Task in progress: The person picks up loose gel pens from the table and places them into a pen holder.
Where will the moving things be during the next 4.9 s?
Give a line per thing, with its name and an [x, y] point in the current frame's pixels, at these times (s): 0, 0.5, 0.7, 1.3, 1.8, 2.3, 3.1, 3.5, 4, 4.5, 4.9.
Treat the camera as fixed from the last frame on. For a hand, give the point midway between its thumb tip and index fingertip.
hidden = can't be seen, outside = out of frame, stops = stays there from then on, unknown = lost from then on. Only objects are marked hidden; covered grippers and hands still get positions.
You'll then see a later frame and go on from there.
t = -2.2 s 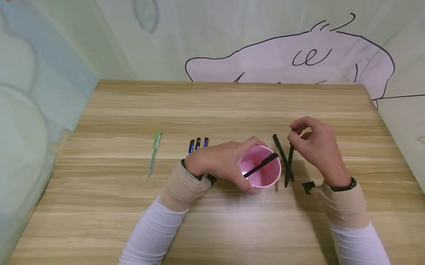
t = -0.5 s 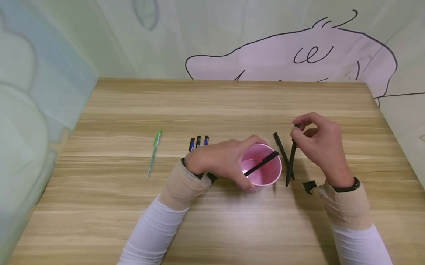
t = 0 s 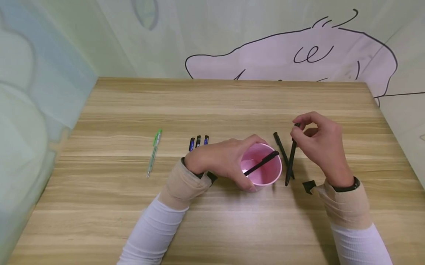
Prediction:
black gel pen: [292, 155] [291, 155] [291, 154] [292, 153] [291, 152] [292, 151] [291, 149] [291, 148] [293, 146] stops
right hand: [286, 127] [287, 127] [287, 126] [289, 125] [290, 123] [290, 123] [291, 121] [293, 121] [296, 118] [298, 117] [300, 117]

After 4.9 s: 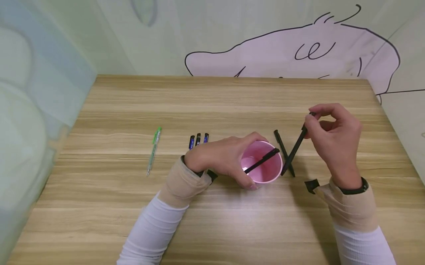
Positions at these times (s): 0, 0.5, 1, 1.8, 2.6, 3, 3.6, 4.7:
black gel pen: [297, 144] [299, 145] [299, 145] [296, 142] [279, 143] [272, 150] [264, 159] [264, 160]
right hand: [301, 115] [303, 114] [302, 113] [301, 113] [291, 122] [280, 129] [268, 139] [268, 138]

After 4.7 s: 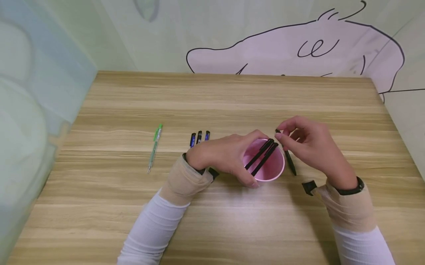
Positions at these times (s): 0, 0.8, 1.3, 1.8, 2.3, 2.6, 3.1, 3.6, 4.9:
black gel pen: [288, 154] [288, 154] [288, 154] [288, 154] [289, 152] [293, 150] [295, 138] [298, 132] [305, 123]
right hand: [270, 136] [270, 135] [273, 134] [274, 138] [272, 142] [275, 139] [284, 124] [290, 116] [301, 105]

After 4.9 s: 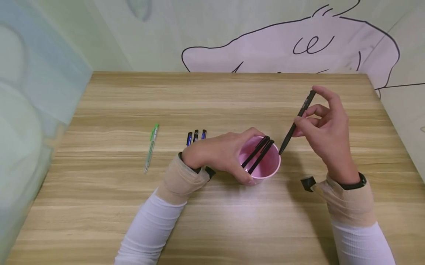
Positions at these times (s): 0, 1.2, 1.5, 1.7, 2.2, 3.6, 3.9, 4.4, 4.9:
black gel pen: [296, 122] [283, 133] [272, 143] [267, 150] [264, 155] stops
right hand: [295, 104] [281, 118] [266, 134] [261, 139] [258, 141] [254, 143] [250, 149] [247, 150] [248, 153]

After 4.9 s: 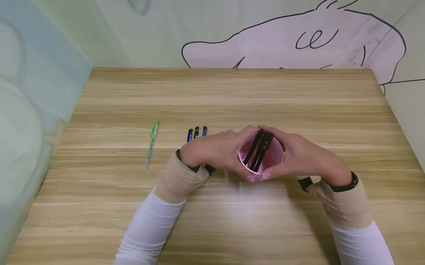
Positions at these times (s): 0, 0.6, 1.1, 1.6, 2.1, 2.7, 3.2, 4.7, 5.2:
left hand: [252, 156] [249, 158] [244, 159] [244, 163] [240, 159] [233, 147] [230, 140] [222, 131] [218, 131]

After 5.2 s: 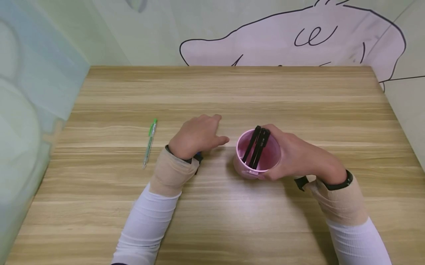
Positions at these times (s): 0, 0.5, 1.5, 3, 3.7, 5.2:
blue gel pen with black cap: [203, 128] [203, 128] [203, 128] [200, 152] [200, 151] [205, 148]
left hand: [216, 129] [209, 132] [205, 135] [197, 135] [197, 134] [204, 132]

